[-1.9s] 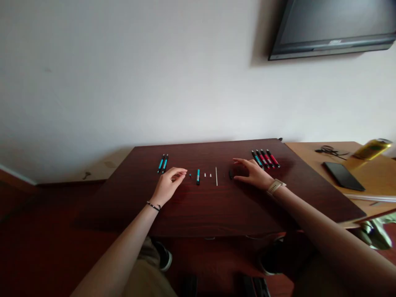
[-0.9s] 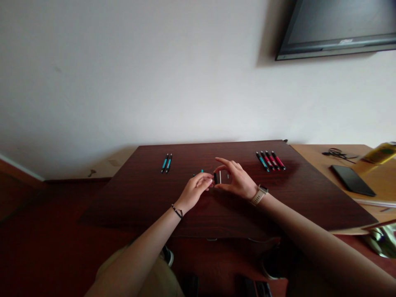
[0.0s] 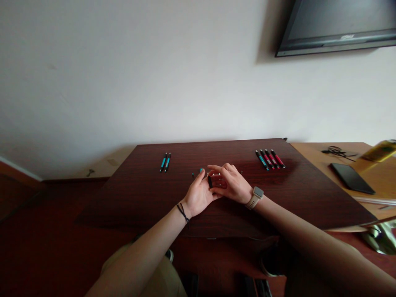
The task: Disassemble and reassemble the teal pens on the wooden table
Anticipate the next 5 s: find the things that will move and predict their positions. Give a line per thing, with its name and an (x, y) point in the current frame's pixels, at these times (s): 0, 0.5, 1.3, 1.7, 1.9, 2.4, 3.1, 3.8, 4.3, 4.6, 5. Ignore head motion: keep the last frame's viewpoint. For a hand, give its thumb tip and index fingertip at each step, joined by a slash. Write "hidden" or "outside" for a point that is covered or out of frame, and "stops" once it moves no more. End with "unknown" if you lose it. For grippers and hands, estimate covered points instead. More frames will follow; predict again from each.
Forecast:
silver pen tip cone: hidden (241, 171) hidden hidden hidden hidden hidden hidden (213, 183) (213, 183) hidden
left hand: (205, 169)/(221, 176) (207, 170)/(215, 178) (207, 171)/(207, 185) (216, 181)/(208, 189) (221, 185)/(203, 192) (221, 186)/(205, 192) (222, 188)/(212, 196) (222, 189)/(216, 196) (221, 189)/(214, 195) (221, 189)/(213, 195) (224, 190)/(216, 197)
right hand: (212, 190)/(209, 167) (212, 189)/(207, 170) (230, 174)/(226, 161) (244, 167)/(239, 166) (240, 171)/(240, 170) (235, 171)/(234, 172) (214, 182)/(213, 183) (213, 186)/(212, 185) (216, 187)/(215, 185) (217, 188)/(216, 186) (214, 189)/(213, 189)

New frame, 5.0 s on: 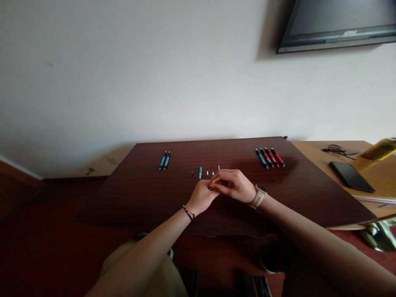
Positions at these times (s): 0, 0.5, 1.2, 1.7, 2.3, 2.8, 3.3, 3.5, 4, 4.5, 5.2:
right hand: (212, 188)/(212, 188) (214, 185)/(212, 183) (218, 187)/(216, 187) (211, 186)/(209, 186) (218, 187)/(216, 186) (210, 188)/(209, 187) (216, 188)/(212, 185) (217, 187)/(212, 185) (213, 186)/(213, 187) (213, 186)/(219, 190) (220, 191)/(218, 195)

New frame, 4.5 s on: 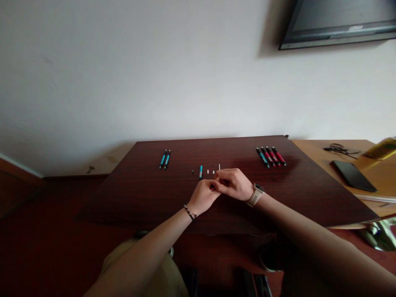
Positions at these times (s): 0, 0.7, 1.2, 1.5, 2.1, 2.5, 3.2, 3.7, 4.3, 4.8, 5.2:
black pen grip section: (213, 187) (215, 189) (214, 188) (214, 187) (213, 184) (222, 174) (239, 164) stops
silver pen tip cone: hidden hidden hidden hidden hidden (228, 170) (242, 161) hidden hidden hidden (239, 161)
left hand: (223, 189)/(219, 196) (222, 191)/(213, 197) (222, 189)/(217, 198) (219, 184)/(218, 193) (220, 187)/(215, 194) (221, 184)/(207, 192) (222, 186)/(208, 193) (223, 187)/(208, 193) (222, 187)/(208, 193) (222, 187)/(208, 194) (211, 176)/(202, 182)
right hand: (213, 184)/(219, 188) (220, 189)/(218, 193) (216, 186)/(222, 192) (211, 180)/(221, 188) (215, 181)/(223, 189) (229, 167)/(240, 179) (242, 162)/(239, 162) (238, 168)/(237, 166) (238, 171)/(235, 161) (238, 160)/(238, 148) (223, 178)/(220, 171)

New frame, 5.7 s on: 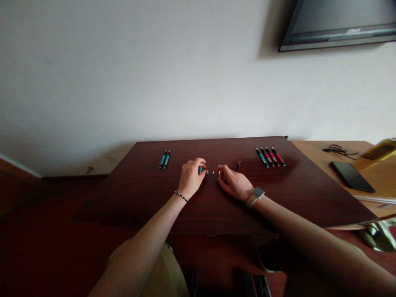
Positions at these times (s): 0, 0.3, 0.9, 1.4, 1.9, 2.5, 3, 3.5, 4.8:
small white clicker plunger: (208, 172) hidden hidden hidden hidden hidden hidden (218, 168) (212, 173)
left hand: (204, 171)/(206, 164) (208, 171)/(211, 165) (214, 168)/(215, 163) (215, 168)/(216, 163) (214, 168)/(217, 164) (214, 170)/(216, 166) (215, 166)/(215, 160) (219, 171)/(216, 162) (190, 173)/(192, 167)

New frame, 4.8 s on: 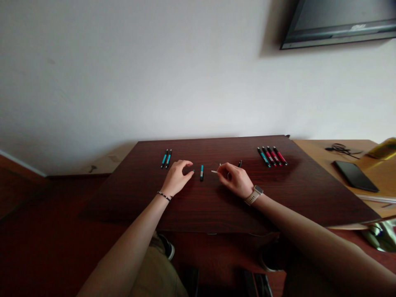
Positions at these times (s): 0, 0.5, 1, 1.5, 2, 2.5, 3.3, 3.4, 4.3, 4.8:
teal pen barrel: (202, 172) (202, 170) (205, 169) (209, 174) (205, 171) (209, 172) (209, 171) stops
white ink refill: (220, 173) (220, 173) (220, 173) (220, 173) (220, 173) (220, 173) (220, 173) (220, 173) (219, 173) (216, 186)
left hand: (192, 171)/(193, 166) (204, 180)/(203, 164) (204, 176)/(206, 167) (199, 176)/(204, 169) (196, 174)/(202, 168) (199, 175)/(205, 169) (208, 177)/(210, 172) (211, 178)/(212, 176) stops
right hand: (220, 175)/(220, 174) (221, 174)/(221, 174) (220, 174)/(221, 174) (221, 172)/(223, 172) (221, 173)/(222, 173) (220, 174)/(220, 173) (217, 185)/(212, 164) (217, 186)/(209, 167) (219, 182)/(219, 181) (225, 186)/(221, 186)

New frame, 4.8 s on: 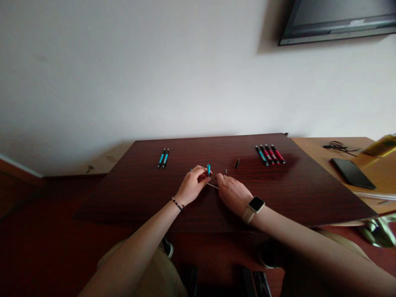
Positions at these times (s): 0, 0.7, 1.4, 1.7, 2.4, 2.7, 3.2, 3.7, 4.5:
teal pen barrel: (209, 171) (210, 171) (213, 175) (213, 174) (214, 175) stops
white ink refill: (213, 186) (221, 171) (226, 162) (222, 164) (220, 166) (219, 167) stops
right hand: (223, 186)/(218, 186) (220, 173)/(220, 173) (226, 163)/(224, 163) (221, 169)/(219, 170) (219, 171)/(217, 172) (220, 169)/(216, 174) (216, 170)/(215, 179) (216, 170)/(213, 178) (216, 174)/(209, 177)

